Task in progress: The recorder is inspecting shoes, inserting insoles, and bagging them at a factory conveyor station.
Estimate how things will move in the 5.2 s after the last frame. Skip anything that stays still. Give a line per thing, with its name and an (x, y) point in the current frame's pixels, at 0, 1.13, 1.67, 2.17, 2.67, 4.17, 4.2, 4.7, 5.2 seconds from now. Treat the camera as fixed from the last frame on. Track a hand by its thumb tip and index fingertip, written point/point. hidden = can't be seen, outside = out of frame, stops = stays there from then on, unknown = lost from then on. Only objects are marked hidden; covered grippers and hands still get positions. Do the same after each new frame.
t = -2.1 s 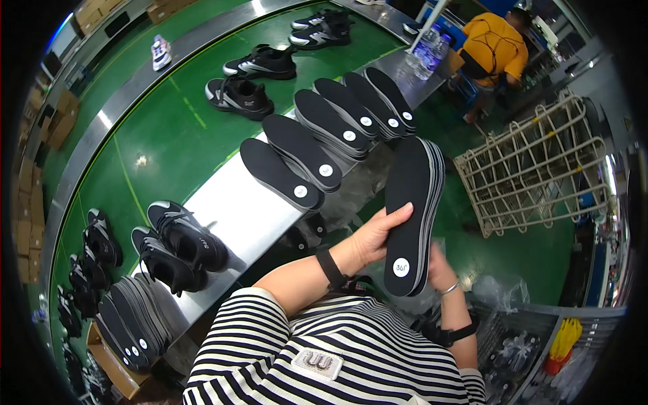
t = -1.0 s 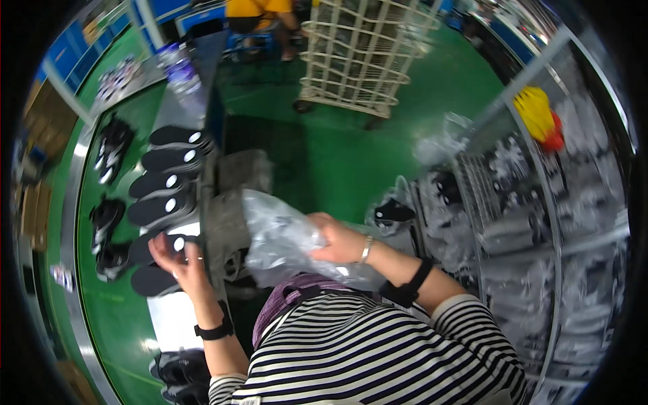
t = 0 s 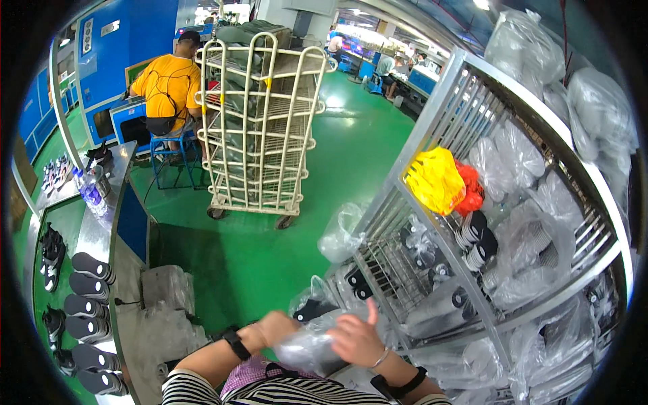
empty clear plastic bag: (314, 342) (320, 257) (344, 268) hidden hidden hidden hidden hidden hidden
translucent plastic waste bag: (342, 233) (342, 233) (352, 225) (355, 217) (346, 210) (352, 231) stops
left hand: (292, 335)/(295, 331) (321, 261)/(331, 260) (345, 239)/(334, 237) (346, 234)/(342, 239) (350, 222)/(346, 226) (405, 301)/(406, 295) (412, 301)/(412, 294) (462, 290)/(468, 282) (463, 276)/(467, 269)
right hand: (333, 343)/(331, 332) (309, 280)/(318, 268) (344, 276)/(354, 271) (346, 249)/(352, 251) (331, 243)/(332, 246) (272, 380)/(274, 379) (269, 382)/(271, 382) (261, 385)/(261, 385) (313, 387)/(312, 387)

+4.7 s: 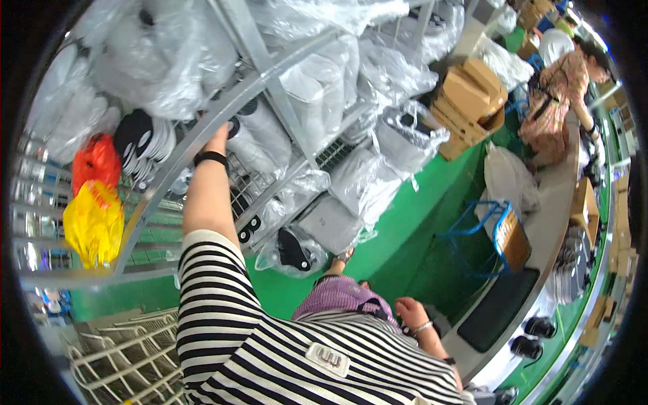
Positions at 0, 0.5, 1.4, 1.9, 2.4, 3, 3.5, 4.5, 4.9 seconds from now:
clear bag of black insoles: (257, 137) (252, 141) (222, 187) (218, 188) (243, 175) (246, 180) (260, 174) (253, 172) (247, 177)
left hand: (225, 113)/(216, 105) (209, 115)/(202, 110) (192, 175)/(193, 175) (166, 189)/(169, 185) (224, 190)/(220, 186) (234, 193)/(227, 181) (253, 191)/(250, 179) (221, 160)/(227, 155) (223, 160)/(224, 160)
right hand: (396, 306)/(396, 303) (382, 268)/(382, 265) (224, 197)/(223, 171) (216, 201)/(214, 176) (206, 175)/(204, 168) (226, 186)/(233, 187) (285, 155)/(285, 170) (306, 147)/(297, 139) (255, 169)/(257, 169)

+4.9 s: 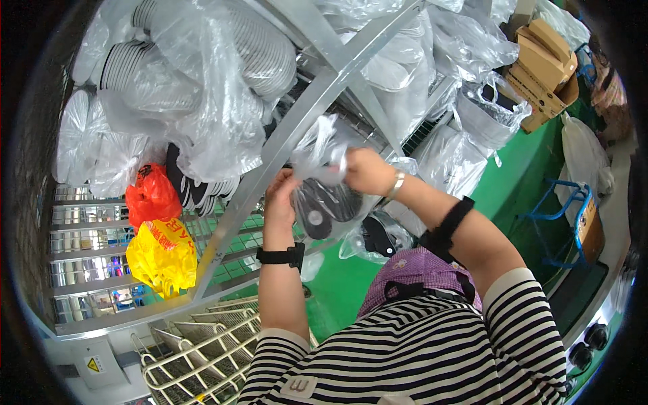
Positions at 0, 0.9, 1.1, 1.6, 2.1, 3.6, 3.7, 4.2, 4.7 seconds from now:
clear bag of black insoles: (327, 184) (337, 188) (337, 195) (341, 190) (339, 188) (332, 193) (332, 194) (337, 190) (338, 206)
left hand: (297, 172)/(298, 171) (313, 184)/(310, 181) (318, 184)/(315, 181) (325, 169)/(323, 165) (313, 164)/(318, 166) (303, 170)/(302, 172) (304, 171)/(303, 174) (308, 167)/(303, 170) (311, 178)/(300, 172)
right hand: (337, 177)/(338, 176) (325, 168)/(324, 156) (332, 172)/(316, 153) (336, 170)/(320, 145) (335, 155)/(334, 158) (316, 178)/(317, 166) (317, 178)/(316, 165) (316, 173)/(316, 161) (316, 182)/(315, 175)

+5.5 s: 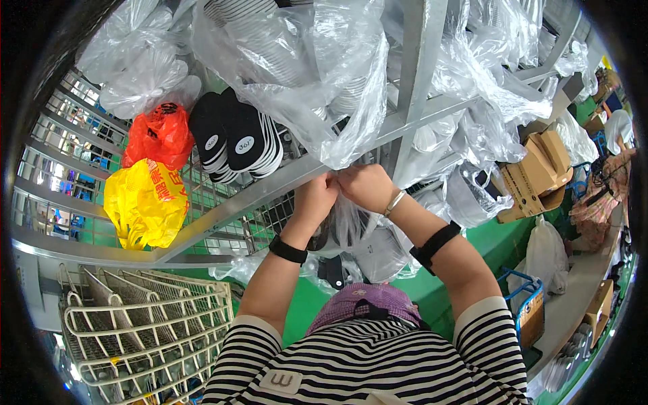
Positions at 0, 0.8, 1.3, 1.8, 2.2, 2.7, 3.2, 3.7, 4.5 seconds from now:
left hand: (336, 179)/(333, 174) (328, 175)/(326, 172) (329, 186)/(324, 181) (315, 173)/(314, 169) (324, 175)/(324, 170) (328, 176)/(328, 172) (303, 177)/(302, 167) (320, 205)/(319, 195) (312, 248)/(317, 250)
right hand: (343, 186)/(345, 178) (345, 181)/(344, 173) (331, 191)/(342, 188) (340, 172)/(339, 171) (343, 178)/(344, 175) (352, 188)/(357, 186) (358, 196)/(350, 178) (359, 200)/(352, 188) (350, 203)/(349, 175)

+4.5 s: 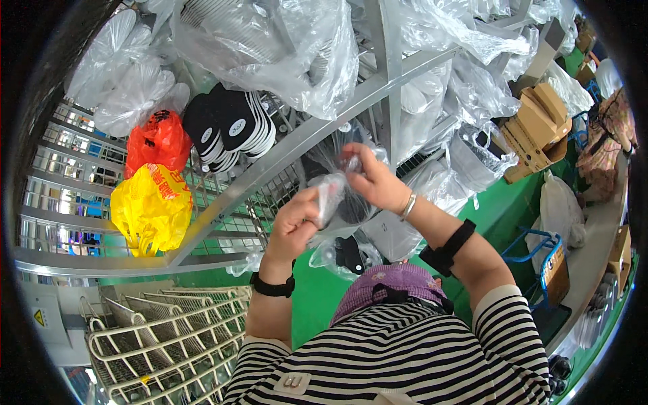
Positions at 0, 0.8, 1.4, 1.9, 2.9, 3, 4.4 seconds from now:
clear bag of black insoles: (339, 182) (324, 190) (329, 196) (322, 197) (282, 238) (282, 238) hidden
stack of black insoles: hidden hidden (291, 199) (275, 206) (240, 220) (240, 215) (521, 240)
stack of black insoles: hidden hidden (337, 169) (337, 169) (269, 206) (267, 212) (544, 310)
left hand: (320, 224)/(324, 225) (255, 212)/(275, 204) unknown
right hand: (351, 175)/(344, 147) (374, 167)/(380, 148) (358, 164)/(357, 158) (352, 181)/(351, 174) (289, 197)/(290, 194) (273, 201)/(276, 191) (523, 317)/(536, 297)

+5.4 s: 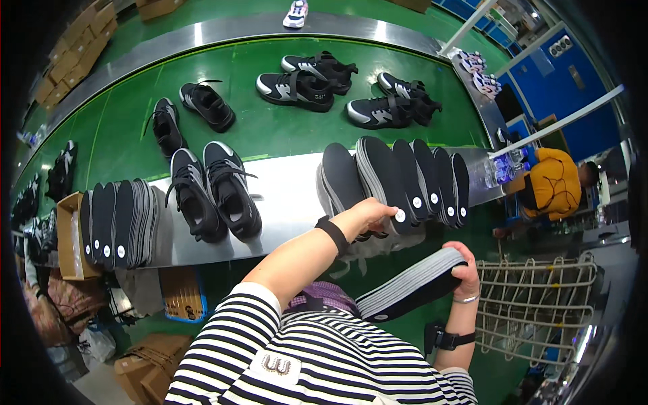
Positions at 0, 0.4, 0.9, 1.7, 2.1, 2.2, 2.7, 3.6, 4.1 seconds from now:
stack of black insoles: (383, 182) (379, 180) (380, 186) (385, 176) (396, 145) stops
stack of black insoles: (413, 286) (373, 247) (337, 175) (354, 187) (365, 143) stops
pair of black and silver sneakers: (215, 192) (215, 192) (215, 192) (215, 192) (215, 192) (215, 192) (226, 188) (195, 150) (218, 136)
pair of black and silver sneakers: (188, 115) (188, 115) (188, 115) (188, 115) (188, 115) (188, 115) (178, 118) (275, 97) (276, 103)
left hand: (395, 213)/(390, 218) (368, 197)/(371, 211) (331, 164)/(320, 164) (350, 181)/(327, 179) (271, 174)/(266, 158) (233, 196)/(213, 181) (252, 210)/(233, 180) (196, 154)/(183, 137) (229, 143)/(210, 119)
right hand: (455, 272)/(447, 245) (401, 228)/(396, 209) (389, 202)/(419, 177) (383, 210)/(404, 177) (355, 174)/(359, 152) (296, 152)/(294, 133) (181, 146)/(172, 124) (281, 119)/(287, 110) (402, 108)/(398, 103)

